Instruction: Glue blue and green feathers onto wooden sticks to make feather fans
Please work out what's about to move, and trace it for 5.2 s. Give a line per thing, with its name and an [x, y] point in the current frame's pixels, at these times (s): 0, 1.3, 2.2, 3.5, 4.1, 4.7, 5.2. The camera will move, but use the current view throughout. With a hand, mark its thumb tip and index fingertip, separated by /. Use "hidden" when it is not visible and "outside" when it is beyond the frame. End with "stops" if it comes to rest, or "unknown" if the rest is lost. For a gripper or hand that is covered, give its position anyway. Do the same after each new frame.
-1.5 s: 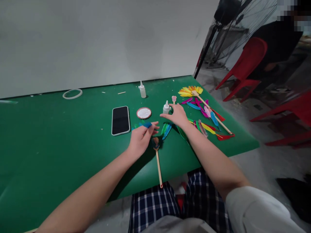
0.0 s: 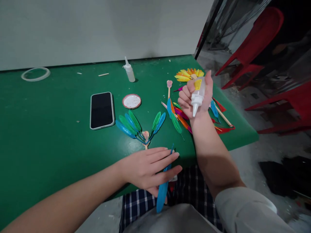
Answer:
small glue bottle with yellow label: [198, 95] [160, 101] stops
blue feather: [163, 188] [152, 189] [149, 189] [147, 181] [147, 179] stops
green feather: [182, 108] [182, 108] [182, 108] [182, 108] [182, 108] [182, 108] [193, 103]
left hand: [165, 206]/[179, 170] [169, 182]/[177, 169] [166, 179]/[177, 168] [163, 170]/[175, 161] [163, 169]/[174, 160] stops
right hand: [213, 69]/[196, 90] [167, 99]/[171, 91] [172, 129]/[172, 120] [195, 125]/[193, 115] [204, 113]/[202, 114] [192, 106]/[193, 109] [187, 107]/[190, 111]

